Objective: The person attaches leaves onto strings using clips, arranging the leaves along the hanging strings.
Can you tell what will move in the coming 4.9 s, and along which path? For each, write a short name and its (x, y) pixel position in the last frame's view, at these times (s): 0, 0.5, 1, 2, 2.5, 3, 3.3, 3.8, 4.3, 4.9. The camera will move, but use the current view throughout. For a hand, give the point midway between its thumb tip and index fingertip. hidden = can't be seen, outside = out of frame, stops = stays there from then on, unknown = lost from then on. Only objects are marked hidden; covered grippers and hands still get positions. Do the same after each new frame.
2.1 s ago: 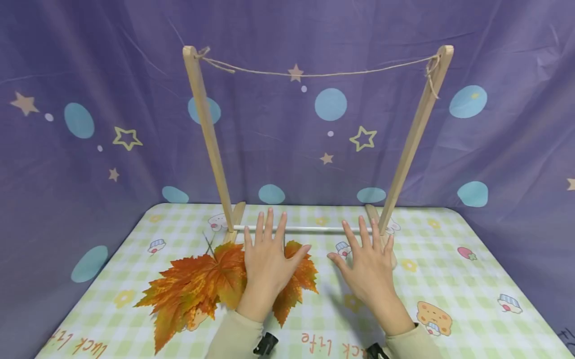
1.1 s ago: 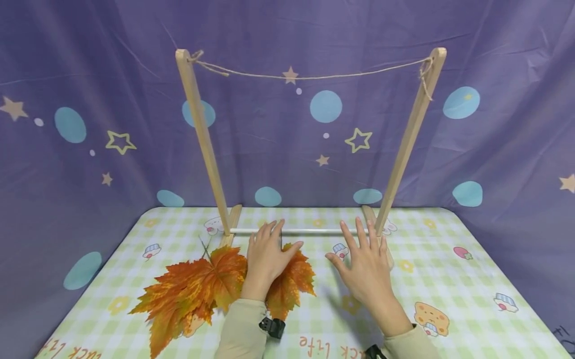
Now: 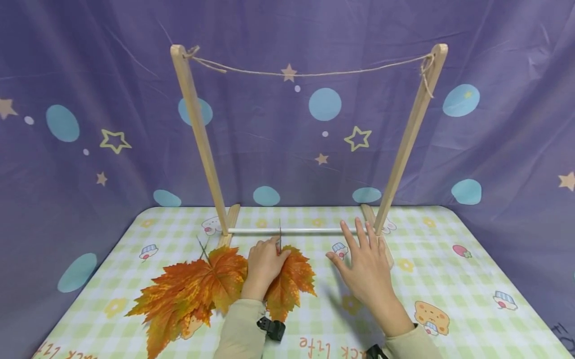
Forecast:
orange maple leaf: (285, 278) (286, 276) (286, 276) (286, 272) (287, 272) (286, 271) (286, 271) (286, 271) (287, 270) (287, 263)
left hand: (279, 245) (279, 241) (281, 237) (279, 229) (279, 227) (280, 227) (281, 227) (281, 227) (281, 225) (279, 218)

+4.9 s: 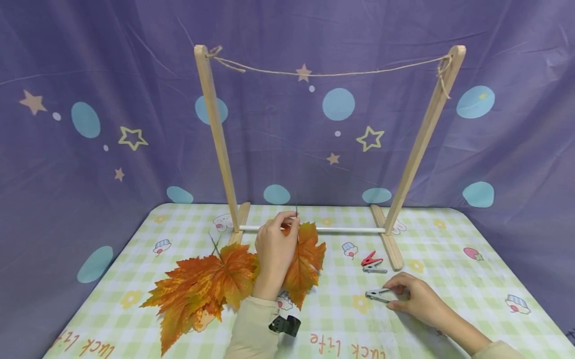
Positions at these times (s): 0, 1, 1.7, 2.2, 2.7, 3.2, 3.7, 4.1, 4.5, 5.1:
orange maple leaf: (301, 259) (298, 236) (287, 229) (274, 199) (262, 183) (255, 175) (254, 170) (254, 167) (252, 167) (249, 164)
gray clothespin: (377, 294) (379, 296) (379, 296) (379, 296) (379, 297) (380, 297) (377, 292) (371, 276) (361, 260) (346, 226)
left hand: (291, 216) (288, 205) (268, 188) (258, 162) (253, 143) (248, 134) (245, 127) (246, 124) (244, 124) (241, 119)
right hand: (378, 298) (378, 300) (379, 300) (378, 299) (378, 300) (379, 300) (377, 293) (371, 275) (358, 256) (339, 222)

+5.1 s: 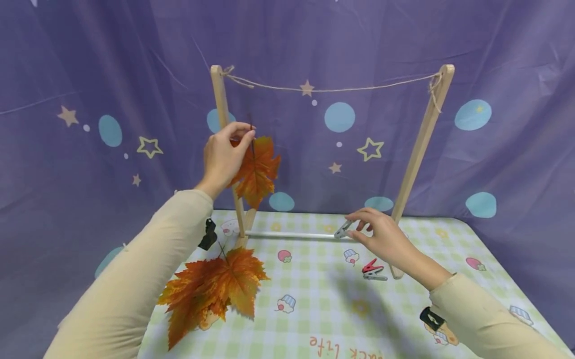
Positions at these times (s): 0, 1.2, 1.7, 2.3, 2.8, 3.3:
gray clothespin: (344, 229) (303, 172) (298, 147) (290, 128) (285, 109) (269, 79)
right hand: (339, 226) (299, 166) (292, 142) (286, 123) (283, 101) (268, 68)

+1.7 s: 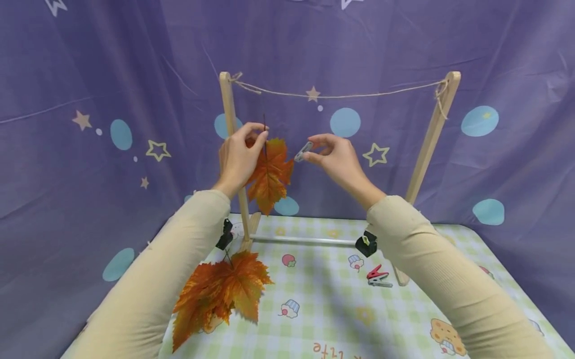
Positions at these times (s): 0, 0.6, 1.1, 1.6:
gray clothespin: (304, 152) (296, 133) (292, 114) (276, 85)
right hand: (298, 146) (292, 128) (289, 106) (275, 75)

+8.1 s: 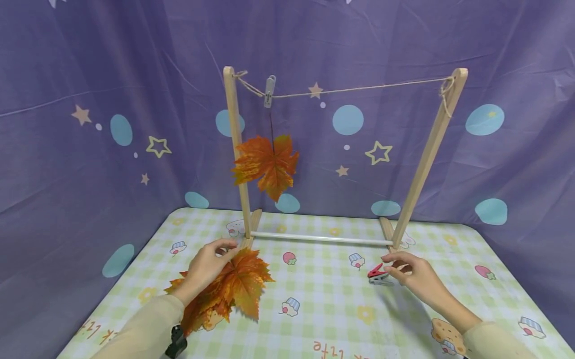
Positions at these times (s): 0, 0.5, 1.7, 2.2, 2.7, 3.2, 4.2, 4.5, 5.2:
orange maple leaf: (239, 279) (239, 279) (239, 278) (239, 279) (237, 281) (235, 283) (238, 276) (243, 273) (266, 270)
left hand: (231, 247) (223, 253) (223, 259) (224, 259) (223, 258) (228, 251) (232, 237) (240, 235) (266, 234)
right hand: (377, 263) (379, 274) (379, 280) stops

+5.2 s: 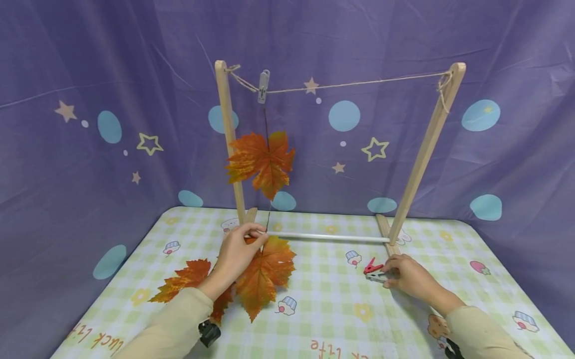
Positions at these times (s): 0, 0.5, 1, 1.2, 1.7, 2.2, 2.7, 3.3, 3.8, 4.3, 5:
orange maple leaf: (261, 271) (275, 260) (286, 243) (289, 233) (295, 214) (300, 198) (302, 190) (307, 178) (304, 172) (302, 170) (299, 172)
gray clothespin: (377, 277) (377, 277) (377, 276) (377, 277) (376, 276) (377, 276) (377, 276) (376, 276) (376, 276) (377, 268) (365, 251)
left hand: (261, 233) (273, 224) (283, 210) (286, 201) (293, 184) (299, 169) (302, 157) (306, 141) (302, 134) (299, 132) (296, 133)
right hand: (375, 281) (374, 281) (374, 281) (374, 280) (374, 280) (375, 281) (374, 280) (374, 280) (374, 280) (374, 272) (364, 251)

